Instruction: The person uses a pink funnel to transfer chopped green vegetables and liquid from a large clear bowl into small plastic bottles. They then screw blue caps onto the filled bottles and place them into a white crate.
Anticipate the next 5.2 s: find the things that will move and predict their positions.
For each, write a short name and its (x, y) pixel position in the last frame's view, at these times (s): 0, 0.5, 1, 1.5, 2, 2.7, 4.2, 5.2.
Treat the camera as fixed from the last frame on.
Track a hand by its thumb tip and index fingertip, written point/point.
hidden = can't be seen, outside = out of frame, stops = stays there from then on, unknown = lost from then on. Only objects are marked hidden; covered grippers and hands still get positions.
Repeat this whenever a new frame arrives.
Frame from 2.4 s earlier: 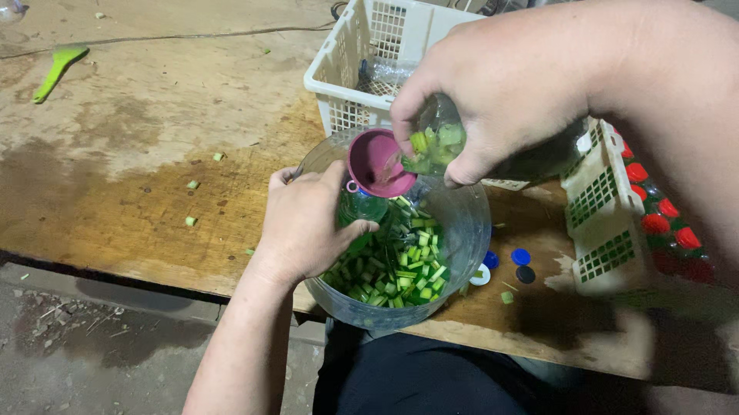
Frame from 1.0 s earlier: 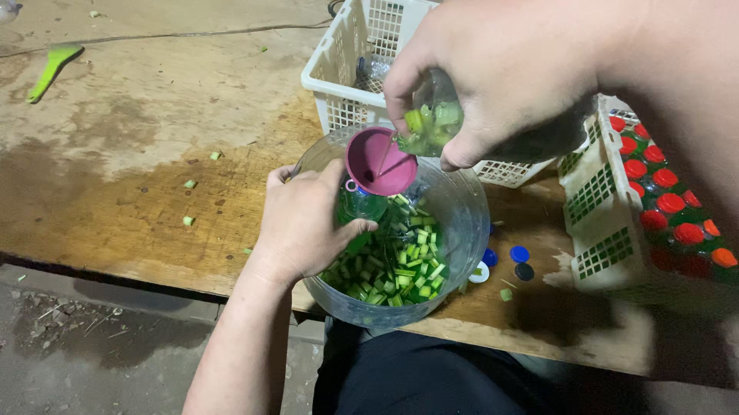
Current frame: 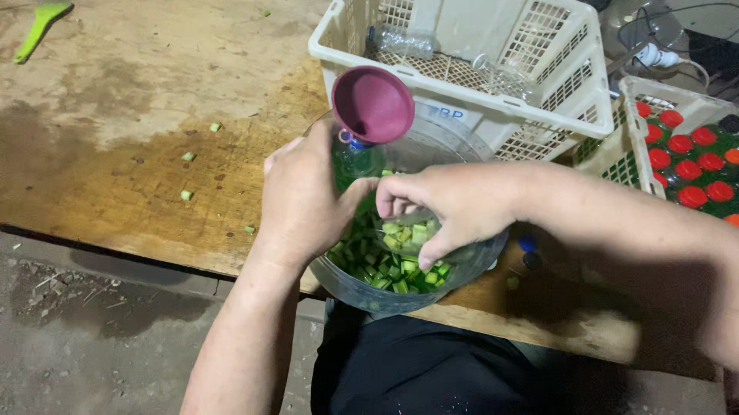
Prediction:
pink funnel: (373, 106) (369, 101) (370, 104) (373, 103) (364, 93) (373, 107) (391, 126) (385, 120)
small plastic bottle with blue neck ring: (357, 171) (359, 168) (360, 170) (363, 164) (364, 169) (361, 183) stops
clear plastic scooping cup: (416, 233) (392, 256) (385, 257) (383, 271) (409, 238) (499, 168) (518, 108) (501, 120)
left hand: (372, 184)/(343, 120) (377, 184)/(341, 117) (377, 184)/(343, 127) (376, 185)/(339, 130) (380, 182)/(346, 124) (378, 190)/(347, 132) (382, 204)/(355, 145) (382, 199)/(352, 140)
right hand: (425, 267)/(381, 213) (427, 277)/(409, 223) (405, 276)/(411, 252) (407, 284)/(359, 256) (439, 271)/(387, 212) (534, 183)/(477, 84) (456, 123)/(429, 105) (491, 146)/(439, 108)

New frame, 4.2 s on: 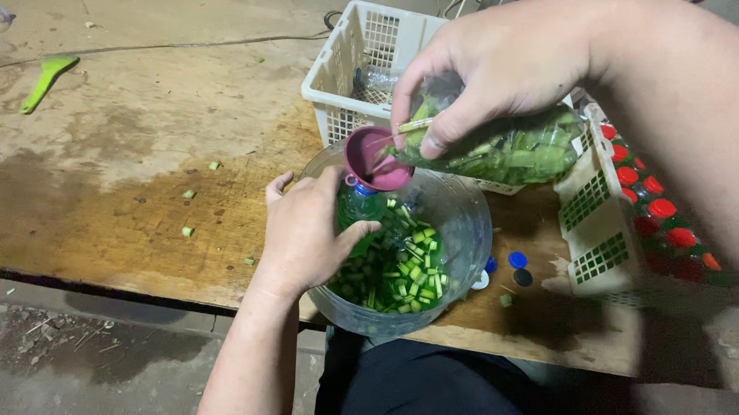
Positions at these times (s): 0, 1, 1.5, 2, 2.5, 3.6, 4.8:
pink funnel: (378, 159) (373, 154) (368, 147) (368, 147) (368, 143) (366, 139) (376, 154)
small plastic bottle with blue neck ring: (361, 216) (359, 212) (359, 210) (360, 210) (360, 204) (355, 199) (364, 209)
clear plastic scooping cup: (485, 141) (469, 153) (414, 257) (405, 291) (391, 287) (401, 259) (473, 140)
left hand: (374, 227)/(347, 175) (374, 223)/(344, 171) (374, 219)/(344, 171) (373, 221)/(341, 177) (376, 216)/(345, 168) (370, 210)/(338, 159) (377, 220)/(349, 167)
right hand: (433, 155)/(410, 139) (463, 174)/(417, 143) (402, 281)/(382, 256) (412, 282)/(386, 267) (418, 306)/(373, 271) (444, 276)/(378, 236) (506, 175)/(405, 120)

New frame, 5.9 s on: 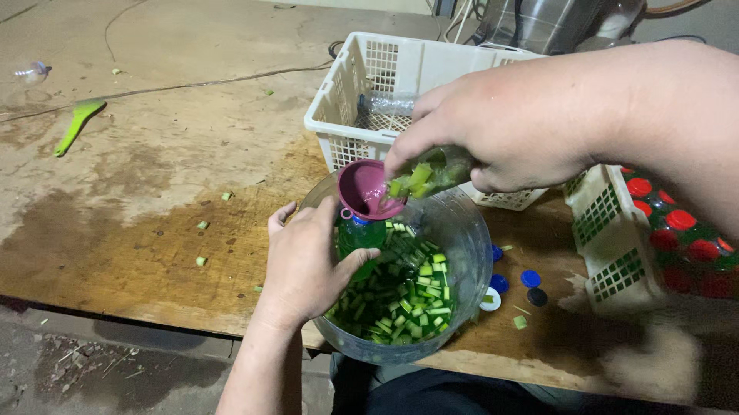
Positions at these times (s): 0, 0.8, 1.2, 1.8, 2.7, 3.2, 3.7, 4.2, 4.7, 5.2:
pink funnel: (371, 190) (363, 183) (361, 180) (360, 184) (392, 173) (384, 179) (393, 231) stops
small plastic bottle with blue neck ring: (360, 243) (360, 238) (363, 236) (366, 239) (367, 236) (364, 232) (369, 232) (399, 223) (518, 236) (570, 321)
clear plastic scooping cup: (439, 173) (427, 276) (412, 304) stops
left hand: (374, 255)/(345, 207) (372, 250)/(345, 197) (377, 247)/(347, 190) (378, 251)/(349, 195) (383, 249)/(352, 200) (380, 245)/(352, 193) (381, 247)/(361, 194) (412, 244)/(393, 176) (533, 272)/(511, 179) (592, 345)/(584, 272)
right hand: (477, 191)/(383, 173) (469, 292)/(390, 270) (440, 327)/(383, 295) (404, 229)/(404, 171) (419, 199)/(417, 180) (414, 206)/(414, 188) (413, 204)/(420, 182) (525, 194)/(532, 185) (529, 261)/(533, 245) (524, 271)/(528, 258)

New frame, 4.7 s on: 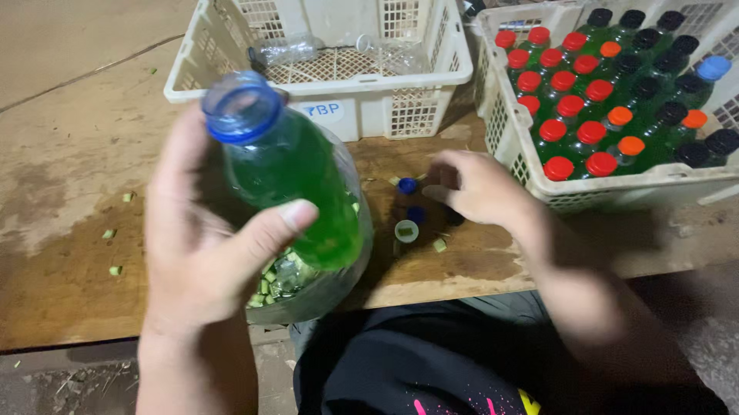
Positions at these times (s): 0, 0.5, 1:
small plastic bottle with blue neck ring: (286, 175) (416, 247) (429, 235)
blue bottle cap: (437, 197) (446, 195) (471, 156)
left hand: (307, 211)/(266, 111) (439, 265)/(426, 193) (462, 258)/(445, 214)
right hand: (431, 193)/(434, 175) (443, 203)/(446, 189) (469, 177)/(464, 140)

